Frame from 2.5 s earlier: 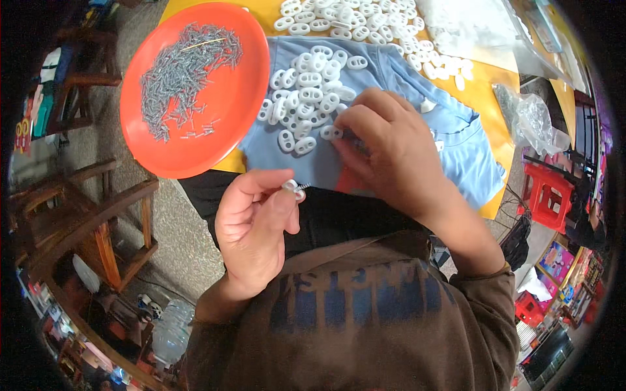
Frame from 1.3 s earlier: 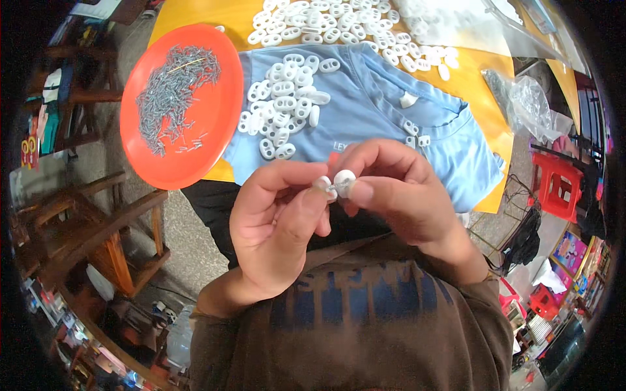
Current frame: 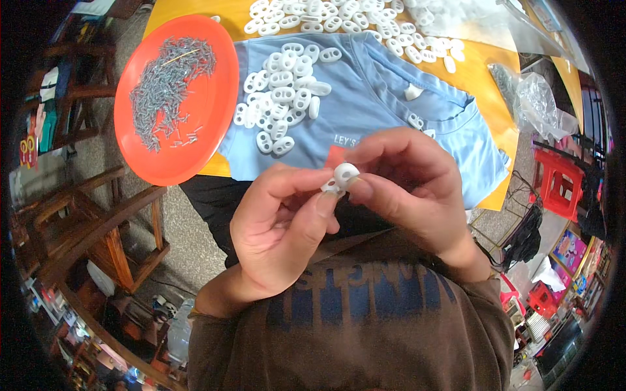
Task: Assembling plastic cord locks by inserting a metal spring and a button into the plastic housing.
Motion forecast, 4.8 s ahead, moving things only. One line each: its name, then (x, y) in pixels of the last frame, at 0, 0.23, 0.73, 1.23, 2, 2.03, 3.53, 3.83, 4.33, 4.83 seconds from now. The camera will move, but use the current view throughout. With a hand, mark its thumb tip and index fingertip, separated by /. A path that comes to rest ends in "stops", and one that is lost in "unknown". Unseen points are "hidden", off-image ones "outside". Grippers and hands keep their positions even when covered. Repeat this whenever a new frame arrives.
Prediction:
white oval cord lock housing: (346, 176) (343, 174) (350, 181) (360, 191) (355, 196) (355, 196) (333, 196) (318, 206) (336, 212) (311, 204)
white cord lock button with spring: (332, 188) (333, 185) (345, 199) (355, 207) (352, 207) (352, 207) (332, 207) hidden hidden hidden
left hand: (327, 200)/(325, 173) (325, 199)/(320, 161) (331, 209)/(336, 155) (335, 222)/(338, 171) (339, 218)/(333, 189) (338, 216)/(333, 189) (309, 214)/(302, 182) (288, 209)/(291, 187) (318, 206)/(326, 196) (292, 202)/(300, 193)
right hand: (360, 180)/(353, 166) (357, 190)/(350, 162) (355, 207)/(348, 162) (358, 223)/(354, 173) (354, 221)/(350, 182) (353, 220)/(349, 181) (327, 223)/(326, 175) (316, 231)/(326, 193) (321, 233)/(324, 197) (302, 221)/(301, 185)

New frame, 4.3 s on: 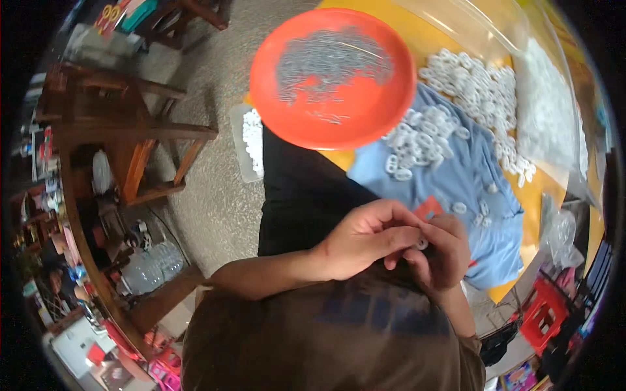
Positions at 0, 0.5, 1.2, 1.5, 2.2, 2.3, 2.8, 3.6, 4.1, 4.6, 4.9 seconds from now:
white oval cord lock housing: (422, 242) (408, 228) hidden hidden hidden hidden hidden hidden hidden hidden hidden
white cord lock button: (486, 222) (486, 222) (486, 222) (486, 222) (484, 218) (485, 220) (492, 226) (464, 217) (468, 199) (447, 187) (445, 184)
small metal spring: hidden hidden hidden hidden hidden hidden hidden hidden (343, 88) (343, 100) (341, 102)
left hand: (412, 232)/(417, 228) (397, 219)/(402, 216) (250, 162)/(250, 153) (420, 221)/(443, 212) (444, 210)/(463, 200) (443, 214)/(462, 203) (337, 108)/(343, 93) (339, 96)/(345, 93) (337, 92)/(341, 81) (334, 102)/(338, 92) (332, 96)/(334, 92)
right hand: (398, 252)/(424, 228) (389, 236)/(407, 211) (419, 280)/(427, 269) (455, 279)/(464, 269) (482, 230)/(492, 219) (484, 233)/(493, 224) (486, 237)/(496, 229) (462, 226)/(468, 218) (467, 210)/(472, 196) (447, 197)/(452, 183) (445, 196)/(449, 181)

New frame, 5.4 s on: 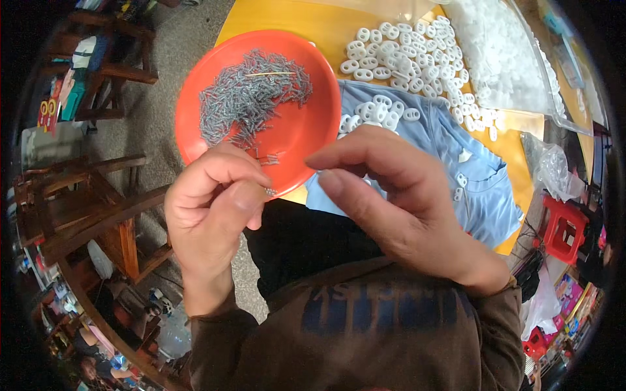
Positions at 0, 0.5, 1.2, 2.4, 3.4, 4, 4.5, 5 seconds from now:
small metal spring: (270, 192) (283, 187) (285, 184) hidden (354, 217) stops
left hand: (252, 183)/(257, 182) (271, 190)/(270, 178) (272, 189)/(270, 178) (220, 171)/(224, 164) (340, 230)/(335, 211) (340, 234)/(338, 213) (340, 231)/(335, 210) (342, 231)/(340, 214)
right hand: (334, 184)/(320, 170) (299, 196)/(295, 190) (301, 191)/(298, 185) (290, 166)/(285, 158) (381, 227)/(381, 193) (376, 230)/(378, 203) (376, 230)/(379, 203) (377, 228)/(380, 213)

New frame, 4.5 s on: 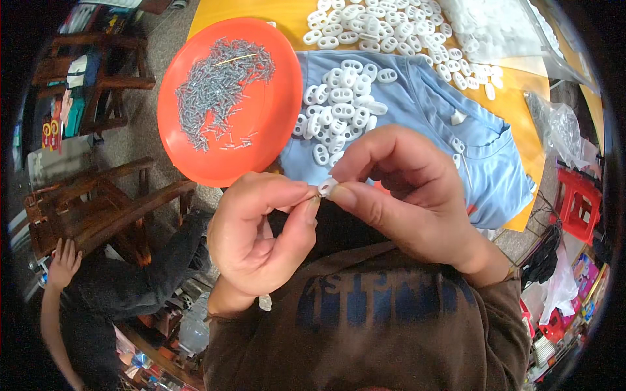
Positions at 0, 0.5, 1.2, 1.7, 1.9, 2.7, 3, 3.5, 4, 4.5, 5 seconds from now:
white cord lock button: (328, 187) (328, 190) (337, 184) (345, 180) (334, 180) (344, 182) (339, 192) (325, 188) (285, 197) (316, 192) (391, 200)
small metal spring: (319, 195) (322, 196) (326, 194) (331, 192) (322, 190) (332, 184) (331, 188) (316, 185) (285, 188) (321, 185) (398, 192)
white oval cord lock housing: (423, 157) (423, 157) (423, 157) (423, 157) (423, 157) (423, 157) (423, 157) (423, 157) (425, 161) (428, 167) (431, 175)
left hand: (310, 208)/(294, 184) (313, 208)/(302, 189) (318, 207)/(304, 179) (321, 201)/(318, 182) (310, 197)/(308, 185) (330, 196)/(323, 184) (332, 203)/(322, 188) (316, 193)/(314, 179) (277, 199)/(276, 183) (309, 193)/(309, 179) (381, 199)/(386, 183)
right hand: (343, 204)/(342, 173) (346, 202)/(344, 183) (349, 199)/(356, 174) (358, 195)/(365, 172) (348, 190)/(353, 180) (356, 186)/(351, 173) (357, 197)/(353, 186) (442, 182)/(448, 171) (394, 168)/(400, 159) (429, 175)/(425, 154) (443, 182)/(427, 148)

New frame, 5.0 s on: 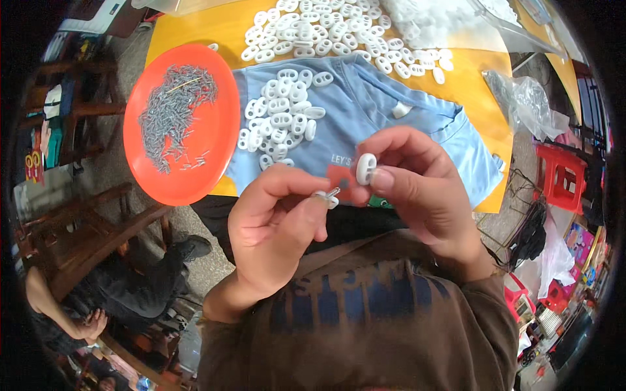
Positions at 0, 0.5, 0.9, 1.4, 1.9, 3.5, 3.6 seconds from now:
white cord lock button: (328, 199) (335, 196) (335, 194) (330, 190) (330, 188) (328, 178) (326, 176)
white oval cord lock housing: (366, 169) (357, 175) (349, 165) (340, 165) (344, 165) (331, 171) (329, 169)
left hand: (318, 200)/(320, 183) (326, 197)/(328, 179) (328, 194)/(328, 180) (325, 191)/(319, 179) (324, 189)/(319, 177) (329, 191)/(312, 174) (324, 188)/(309, 172)
right hand: (379, 175)/(361, 144) (366, 174)/(363, 164) (368, 160)/(352, 161) (359, 163)/(348, 156) (361, 167)/(356, 159) (359, 183)/(355, 168) (351, 182)/(348, 169)

